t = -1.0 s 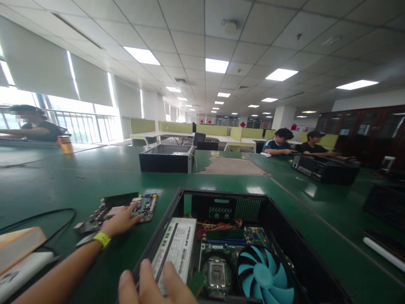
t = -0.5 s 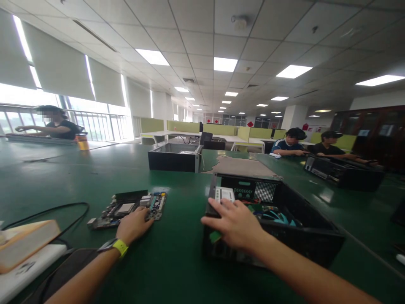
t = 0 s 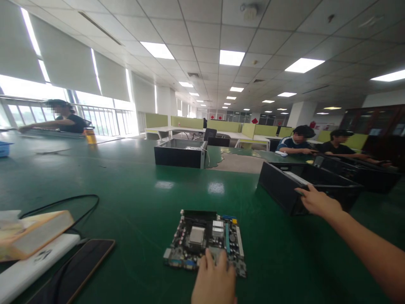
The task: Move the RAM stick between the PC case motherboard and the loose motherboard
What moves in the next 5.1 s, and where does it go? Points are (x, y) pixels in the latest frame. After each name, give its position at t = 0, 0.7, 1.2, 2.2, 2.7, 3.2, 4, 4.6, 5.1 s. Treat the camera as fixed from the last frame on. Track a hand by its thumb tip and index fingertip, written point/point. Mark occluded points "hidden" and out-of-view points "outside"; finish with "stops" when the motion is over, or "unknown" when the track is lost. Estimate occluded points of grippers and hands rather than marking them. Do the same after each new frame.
black motherboard: (206, 242) (227, 263) stops
left hand: (236, 294)/(234, 273) (201, 235)/(205, 230) (206, 234)/(206, 232) (252, 299)/(250, 279) outside/(252, 284) outside/(253, 285) outside/(253, 288) outside/(252, 286) (201, 226)/(204, 222)
right hand: (300, 192)/(294, 190) (241, 231)/(236, 232) (241, 232)/(235, 232) (241, 231)/(235, 230) (242, 231)/(235, 230) (241, 231)/(236, 230) (241, 231)/(235, 231) (242, 232)/(236, 227) (240, 232)/(234, 223)

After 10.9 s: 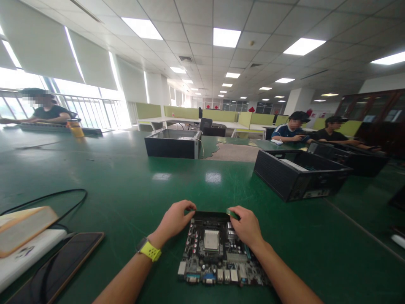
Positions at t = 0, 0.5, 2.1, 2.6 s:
open black PC case with blue fan: (301, 174) (301, 174) (300, 173) (297, 186)
black motherboard: (220, 249) (221, 249) (137, 190) (134, 192)
green RAM stick: (234, 214) (237, 211) hidden (281, 185)
left hand: (193, 212)/(196, 211) (227, 241)/(227, 235) (147, 200)/(152, 195) (186, 183)/(186, 179)
right hand: (233, 217)/(226, 214) (237, 213)/(230, 210) (289, 172)/(297, 167) (271, 185)/(277, 180)

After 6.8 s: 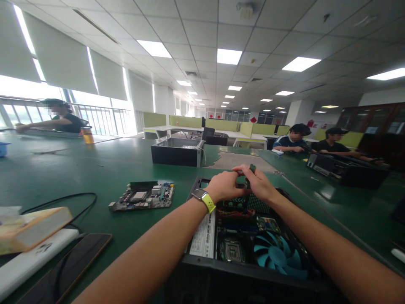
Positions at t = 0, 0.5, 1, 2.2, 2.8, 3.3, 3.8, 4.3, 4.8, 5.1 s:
open black PC case with blue fan: (256, 239) (256, 239) (254, 243) (299, 187) stops
black motherboard: (144, 197) (144, 197) (143, 196) (226, 254) (228, 264) stops
green RAM stick: (246, 171) (202, 162) hidden hidden (207, 225) (204, 224) (205, 224) stops
left hand: (249, 194)/(240, 184) (200, 167)/(200, 170) (137, 206)/(142, 196) (232, 297)/(241, 283) (199, 237)/(208, 225) (195, 236)/(203, 225) stops
right hand: (243, 167)/(233, 172) (202, 212)/(207, 173) (160, 294)/(155, 273) (292, 213)/(287, 194) (241, 223)/(240, 217) (236, 240)/(241, 223) stops

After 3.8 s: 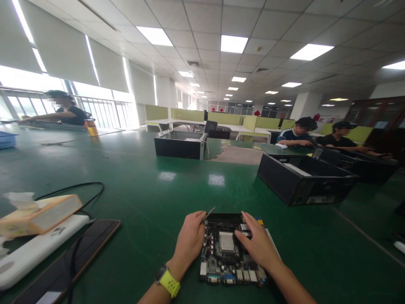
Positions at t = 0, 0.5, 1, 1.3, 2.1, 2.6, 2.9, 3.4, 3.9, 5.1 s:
green RAM stick: (209, 214) (209, 214) (210, 215) (210, 215) (210, 215) (210, 215) (215, 220) (253, 260) (263, 263) (293, 239)
left hand: (201, 223)/(208, 214) (200, 223)/(208, 213) (202, 223)/(209, 214) (202, 224)/(209, 215) (202, 224)/(208, 214) (201, 223)/(207, 214) (203, 226)/(211, 211) (239, 264)/(241, 254) (243, 261)/(245, 256) (257, 294)/(254, 278)
right hand: (239, 231)/(243, 212) (238, 232)/(243, 213) (238, 232)/(243, 213) (239, 231)/(243, 214) (238, 231)/(243, 214) (239, 230)/(244, 214) (242, 224)/(246, 211) (236, 271)/(231, 219) (240, 249)/(227, 221) (287, 226)/(271, 219)

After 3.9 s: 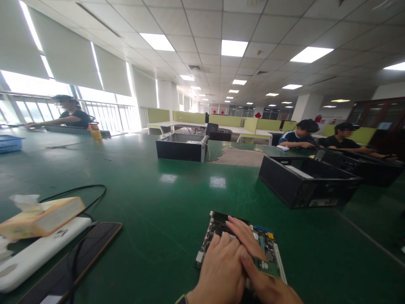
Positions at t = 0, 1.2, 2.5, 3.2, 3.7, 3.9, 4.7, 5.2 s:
open black PC case with blue fan: (308, 181) (308, 181) (308, 181) (308, 181) (308, 181) (308, 181) (308, 187) (309, 191)
black motherboard: (239, 252) (240, 251) (153, 190) stops
green RAM stick: (265, 267) (296, 242) (285, 236) (310, 202) (327, 167) (320, 170) (311, 176) (305, 180)
left hand: (244, 265)/(246, 259) (259, 299)/(256, 283) (160, 198)/(162, 192) (159, 198)/(161, 192) (158, 199)/(161, 192) (157, 199)/(161, 193) (157, 200)/(160, 193) (164, 194)/(162, 187)
right hand: (242, 252)/(228, 224) (289, 230)/(273, 222) (279, 224)/(264, 217) (310, 188)/(295, 198) (317, 165)/(318, 169) (311, 168)/(314, 174) unknown

